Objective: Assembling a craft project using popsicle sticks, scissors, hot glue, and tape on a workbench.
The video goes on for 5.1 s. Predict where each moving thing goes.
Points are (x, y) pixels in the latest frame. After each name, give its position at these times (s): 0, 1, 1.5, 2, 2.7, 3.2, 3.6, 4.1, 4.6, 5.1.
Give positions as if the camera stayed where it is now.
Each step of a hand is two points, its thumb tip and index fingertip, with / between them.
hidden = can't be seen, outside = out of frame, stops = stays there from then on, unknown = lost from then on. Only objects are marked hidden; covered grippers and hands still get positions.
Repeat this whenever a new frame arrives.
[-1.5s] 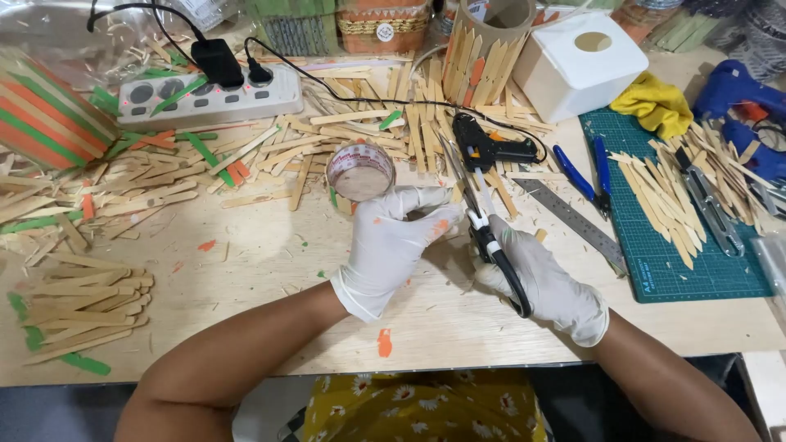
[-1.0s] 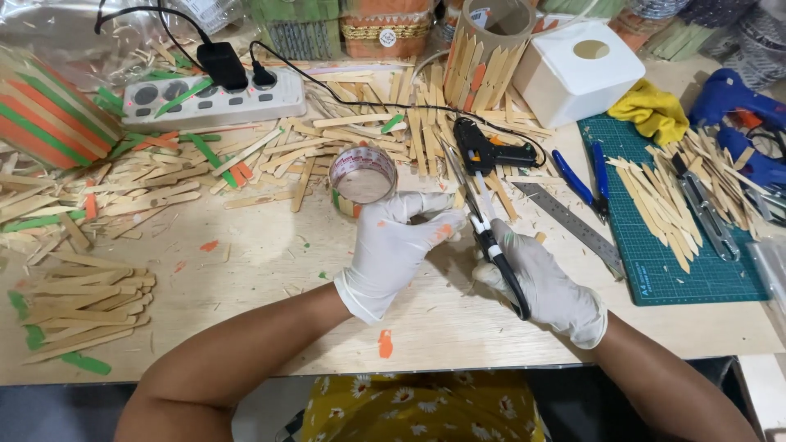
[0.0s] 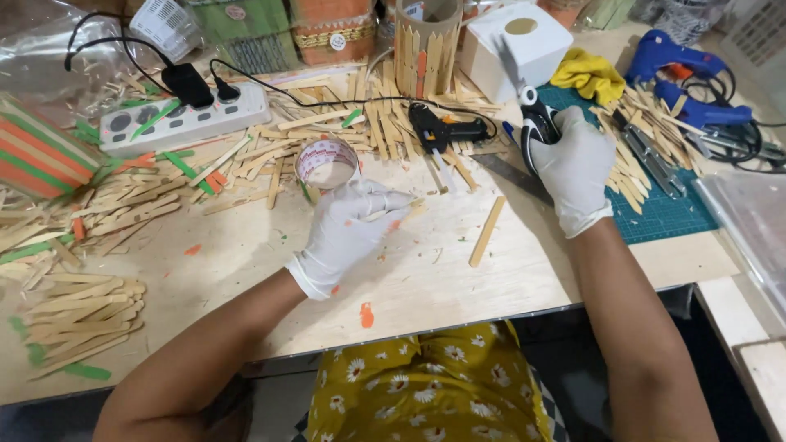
black and white scissors: (529, 101) (513, 120) stops
black hot glue gun: (440, 129) (440, 129) (440, 129) (440, 129) (435, 127) (470, 89) (470, 150) (455, 156) stops
short plain popsicle stick piece: (415, 204) (402, 223) (419, 184) (435, 171) (418, 165) (402, 157) (395, 156) (401, 157) stops
left hand: (404, 213)/(408, 201) (383, 232)/(386, 230) (400, 199)/(397, 197) (425, 178)/(422, 175) (400, 176)/(406, 184) (392, 175)/(392, 183) (392, 162)/(391, 173) (394, 174)/(394, 184) stops
right hand: (525, 128)/(556, 128) (431, 217)/(439, 186) (429, 184)/(434, 171) (441, 173)/(447, 167) (452, 145)/(439, 105) (479, 109)/(459, 112) (455, 171)/(461, 145) (443, 172)/(444, 153) (444, 175)/(443, 159) (447, 179)/(451, 158)

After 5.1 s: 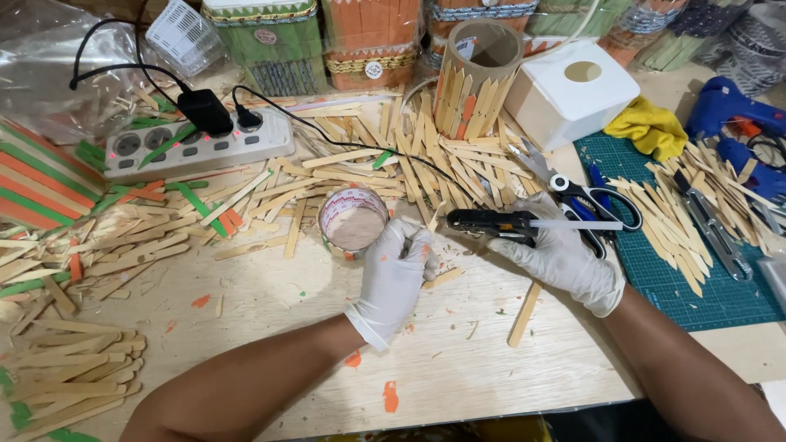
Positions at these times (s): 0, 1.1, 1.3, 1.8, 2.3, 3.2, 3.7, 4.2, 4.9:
black hot glue gun: (495, 223) (487, 193) (494, 194) stops
tape roll decorated with sticks: (354, 221) (354, 221) (354, 221) (354, 221) (360, 215) (425, 242) (429, 243) stops
short plain popsicle stick piece: (436, 219) (454, 224) (473, 240) (539, 238) (506, 229) (441, 272) stops
left hand: (428, 236)/(426, 245) (442, 238)/(441, 243) (461, 251)/(458, 257) (418, 261)/(435, 261) (397, 239)/(381, 243) (454, 276)/(442, 254) (461, 278)/(449, 246) (457, 279)/(450, 249) (457, 271)/(457, 252)
right hand: (487, 246)/(492, 221) (500, 216)/(500, 172) (484, 249)/(488, 213) (523, 251)/(519, 242) (494, 249)/(500, 231) (457, 270)/(468, 251) (456, 264)/(472, 249) (454, 269)/(472, 254) (458, 265)/(467, 244)

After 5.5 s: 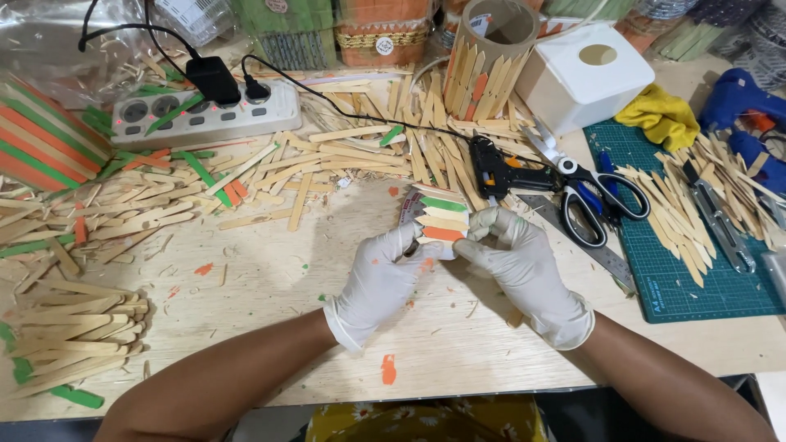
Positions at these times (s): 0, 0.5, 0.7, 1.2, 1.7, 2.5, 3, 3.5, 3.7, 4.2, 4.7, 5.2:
black hot glue gun: (499, 169) (499, 169) (499, 169) (499, 169) (499, 169) (499, 169) (499, 169) (496, 168) (492, 168) (531, 128) (497, 154) (487, 161)
tape roll decorated with sticks: (435, 220) (439, 223) (438, 222) (438, 216) (401, 201) (399, 256) (394, 261) stops
short plain popsicle stick piece: (438, 241) (434, 238) (434, 239) (436, 241) (412, 209) hidden hidden hidden hidden hidden hidden hidden
short plain popsicle stick piece: (441, 261) (441, 261) (441, 261) (441, 261) (441, 261) (472, 208) (447, 175) (430, 142) (430, 143) (425, 136) (421, 149) (420, 157)
left hand: (458, 246)/(458, 223) (450, 252)/(450, 225) (448, 246)/(451, 226) (452, 247)/(448, 220) (405, 220)/(394, 214) (429, 278)/(400, 268) (433, 185)/(435, 168) (415, 156)/(410, 141) (415, 156)/(410, 143) (410, 152)/(403, 140) (418, 161)/(412, 147) (415, 164)/(412, 153)
right hand: (456, 239)/(468, 230) (457, 244)/(467, 233) (459, 243)/(469, 231) (455, 241)/(466, 233) (453, 252)/(454, 243) (491, 225)/(488, 213) (458, 173)/(455, 162) (514, 203)/(521, 162) (518, 193)/(517, 153) (545, 161)/(538, 137) (473, 169)/(478, 161) (472, 179)/(476, 176)

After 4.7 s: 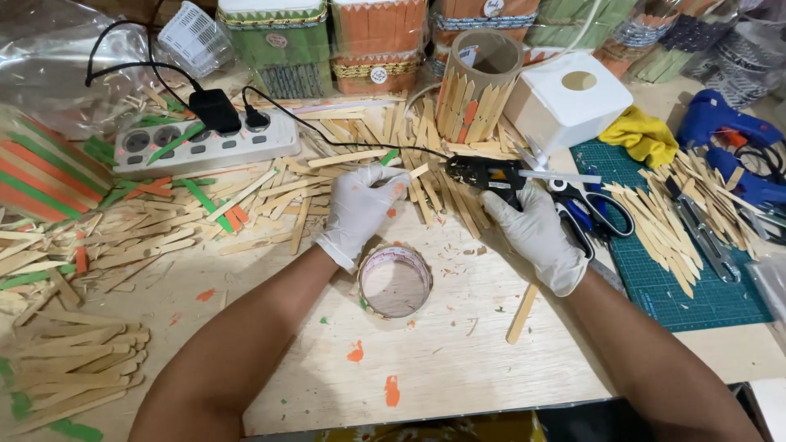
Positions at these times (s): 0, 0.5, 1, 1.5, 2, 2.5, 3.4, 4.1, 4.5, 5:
tape roll decorated with sticks: (394, 281) (394, 281) (394, 281) (394, 281) (394, 281) (394, 281) (394, 281) (394, 281) (394, 281) (412, 258)
short plain popsicle stick piece: (416, 172) (416, 179) (417, 181) (417, 180) (417, 179) (416, 180) (404, 143) (484, 199) (505, 218) (523, 181)
left hand: (414, 183)/(408, 171) (411, 186)/(408, 176) (410, 187)/(407, 177) (415, 186)/(410, 176) (414, 187)/(410, 177) (412, 188)/(410, 177) (392, 160)/(386, 149) (463, 213)/(463, 211) (480, 238)/(484, 235) (399, 287)/(407, 285)
right hand: (466, 190)/(471, 182) (466, 200)/(470, 196) (458, 201)/(462, 198) (460, 197)/(463, 197) (465, 198)/(469, 202) (458, 198)/(462, 195) (476, 191)/(496, 179) (478, 226)/(480, 195) (476, 233)/(484, 217) (510, 200)/(518, 184)

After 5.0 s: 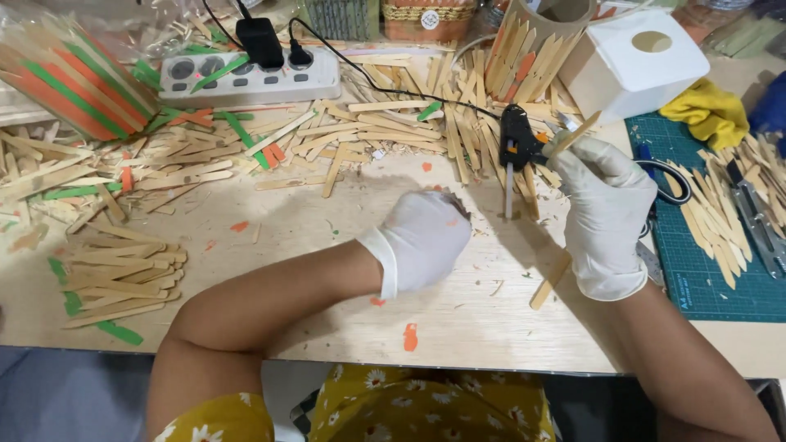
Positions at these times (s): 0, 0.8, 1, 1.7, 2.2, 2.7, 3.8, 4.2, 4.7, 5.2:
tape roll decorated with sticks: (442, 209) (476, 168) (478, 167) (477, 169) (482, 172) (485, 166) (480, 169) (477, 169) (475, 167) (481, 163)
short plain popsicle stick piece: (574, 134) (492, 167) (485, 171) (481, 176) (484, 180) (484, 182) (477, 180) stops
left hand: (425, 237)/(433, 237) (499, 199)/(497, 184) (491, 202)/(478, 205) (495, 195)/(488, 200) (477, 199)/(474, 198) (485, 202)/(479, 198) (490, 194)/(485, 188) (471, 193)/(466, 187) (482, 190)/(478, 187) (491, 198)/(486, 188)
right hand: (556, 153)/(566, 138) (503, 180)/(504, 165) (506, 179)/(504, 162) (504, 186)/(504, 182) (528, 157)/(529, 150) (494, 189)/(506, 174) (493, 186)/(498, 186) (500, 184)/(503, 184) (502, 186)/(503, 179) (496, 190)/(508, 182)

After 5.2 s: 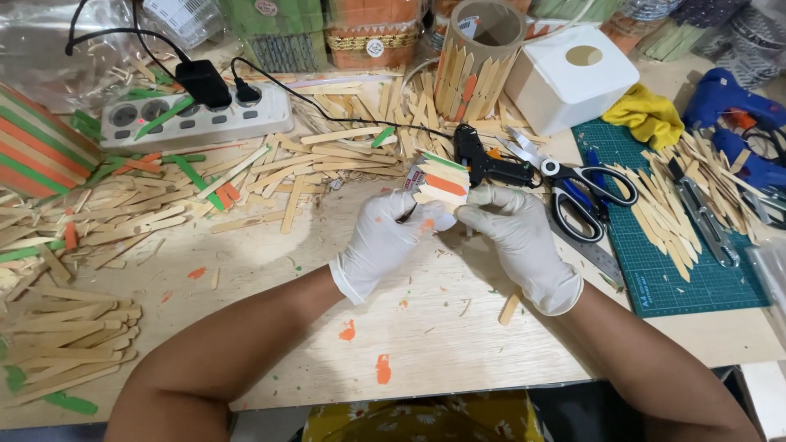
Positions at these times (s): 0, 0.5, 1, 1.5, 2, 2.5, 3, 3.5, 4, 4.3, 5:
tape roll decorated with sticks: (437, 188) (428, 179) (411, 229) stops
green popsicle stick: (200, 183) (200, 183) (200, 183) (200, 183) (200, 183) (200, 183) (200, 183) (167, 162) (355, 209) (416, 252) (550, 310)
left hand: (451, 221)/(445, 211) (437, 210)/(414, 216) (415, 290)/(408, 259) (427, 276)/(425, 230) (360, 242)/(381, 250) (265, 179)/(290, 149) (180, 158)/(149, 179) (142, 140)/(142, 135) (345, 198)/(340, 184) (416, 235)/(414, 217) (479, 389)/(473, 383)
right hand: (454, 213)/(465, 205) (452, 234)/(459, 203) (472, 210)/(488, 217) (474, 196)/(494, 210) (471, 192)/(479, 187) (465, 190)/(469, 187) (463, 187)/(470, 184) (467, 184)/(471, 185) (481, 193)/(474, 203) (425, 288)/(427, 294) (545, 317)/(541, 316)

